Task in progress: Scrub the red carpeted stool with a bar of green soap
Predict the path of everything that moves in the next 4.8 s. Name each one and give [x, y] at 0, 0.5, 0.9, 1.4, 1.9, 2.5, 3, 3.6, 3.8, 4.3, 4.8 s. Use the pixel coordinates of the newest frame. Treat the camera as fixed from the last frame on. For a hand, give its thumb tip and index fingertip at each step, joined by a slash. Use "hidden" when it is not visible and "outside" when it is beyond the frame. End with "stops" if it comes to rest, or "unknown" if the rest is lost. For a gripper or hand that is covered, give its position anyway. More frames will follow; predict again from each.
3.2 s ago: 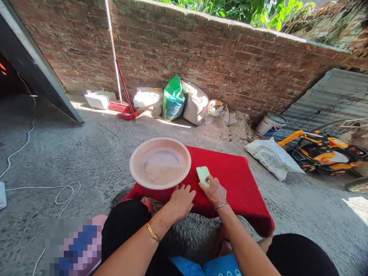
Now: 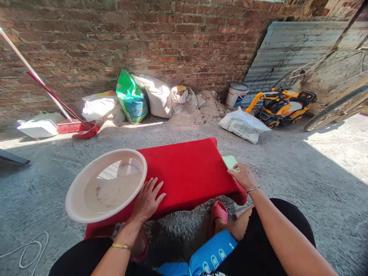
light green scrub brush: [231, 163] [233, 169] [235, 171] [236, 175] [246, 181] [198, 203] [198, 225] [184, 219] [182, 209] [217, 207] [203, 205]

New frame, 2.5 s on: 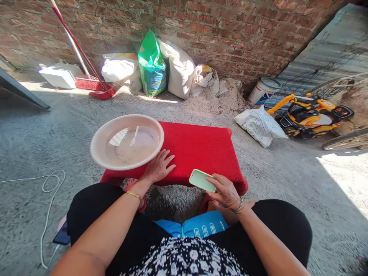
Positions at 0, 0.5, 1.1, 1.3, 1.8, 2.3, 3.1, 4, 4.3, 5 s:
light green scrub brush: [203, 181] [198, 199] [188, 190] [188, 182] [220, 189] [206, 184] [193, 203] [133, 205] [155, 185] [161, 164]
left hand: [174, 165]/[174, 156] [174, 165]/[174, 156] [174, 166]/[174, 156] [174, 166]/[174, 157] [174, 166]/[174, 157] [174, 166]/[174, 157] [191, 220]/[196, 198] [134, 200]/[136, 198] [154, 179]/[157, 179] [164, 172]/[160, 161]
right hand: [208, 190]/[205, 179] [207, 201]/[199, 197] [198, 195]/[190, 189] [196, 189]/[190, 182] [223, 195]/[221, 186] [211, 191]/[208, 183] [197, 208]/[197, 207] [212, 169]/[210, 167] [210, 175]/[209, 173] [210, 174]/[209, 173]

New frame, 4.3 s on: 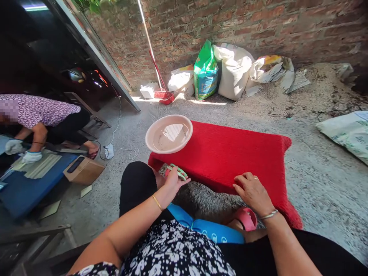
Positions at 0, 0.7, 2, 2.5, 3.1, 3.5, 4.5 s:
light green scrub brush: [178, 172] [186, 157] [200, 154] [193, 150] [195, 154] [238, 180] [229, 208]
left hand: [179, 168]/[181, 168] [186, 164]/[186, 154] [203, 161]/[199, 151] [196, 156]/[192, 147] [198, 160]/[194, 151] [237, 188]/[236, 173] [223, 219]/[230, 210]
right hand: [235, 183]/[234, 181] [234, 183]/[234, 181] [234, 183]/[234, 182] [235, 184]/[234, 183] [251, 177]/[248, 176] [254, 175]/[252, 175] [229, 199]/[223, 188]

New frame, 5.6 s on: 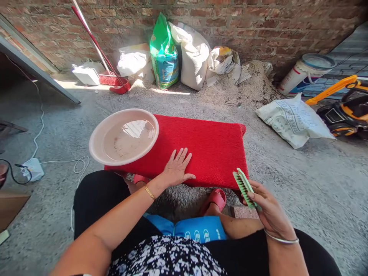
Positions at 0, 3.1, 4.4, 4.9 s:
light green scrub brush: [246, 189] hidden [270, 168] [274, 170]
left hand: [194, 176]/[190, 155] [183, 126]/[176, 120] [207, 137]/[201, 126] [212, 123]/[203, 117]

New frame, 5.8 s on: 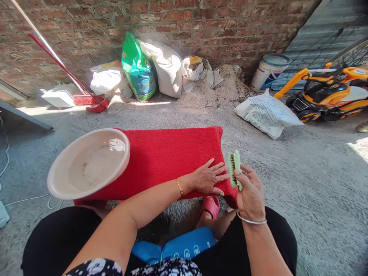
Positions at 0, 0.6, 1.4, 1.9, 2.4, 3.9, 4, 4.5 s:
light green scrub brush: [235, 169] [239, 172] [235, 172] [230, 174] [233, 176] [246, 179] [246, 179] [250, 179]
left hand: [223, 196]/[229, 176] [171, 156]/[165, 144] [229, 187]/[220, 164] [167, 143]/[158, 136] [156, 133]/[143, 132] [190, 182]/[187, 163] [188, 183]/[185, 164] [222, 193]/[213, 166]
right hand: [235, 171]/[239, 166] [238, 172]/[241, 168] [235, 172]/[239, 168] [229, 175]/[235, 170] [233, 175]/[234, 172] [246, 180]/[248, 175] [247, 180]/[248, 175] [253, 182]/[254, 176]

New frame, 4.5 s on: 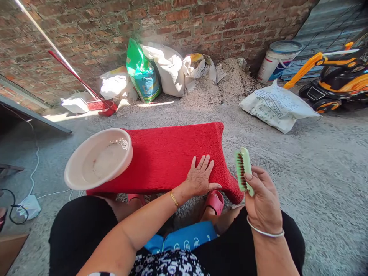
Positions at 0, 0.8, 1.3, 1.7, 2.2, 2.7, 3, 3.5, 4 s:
light green scrub brush: [244, 171] [241, 172] [240, 173] [234, 171] [238, 172] [239, 172] [236, 172] [226, 176] [222, 176]
left hand: [221, 187]/[212, 161] [164, 145]/[157, 137] [203, 153]/[193, 141] [244, 188]/[246, 174] [189, 187]/[184, 165] [221, 196]/[213, 166] [245, 200]/[244, 179] [162, 166]/[154, 154] [162, 168]/[149, 157]
right hand: [245, 173]/[248, 169] [241, 173]/[245, 169] [239, 174]/[243, 170] [234, 172]/[239, 167] [238, 174]/[242, 169] [240, 174]/[243, 169] [235, 174]/[239, 169] [224, 177]/[227, 169] [219, 178]/[224, 170]

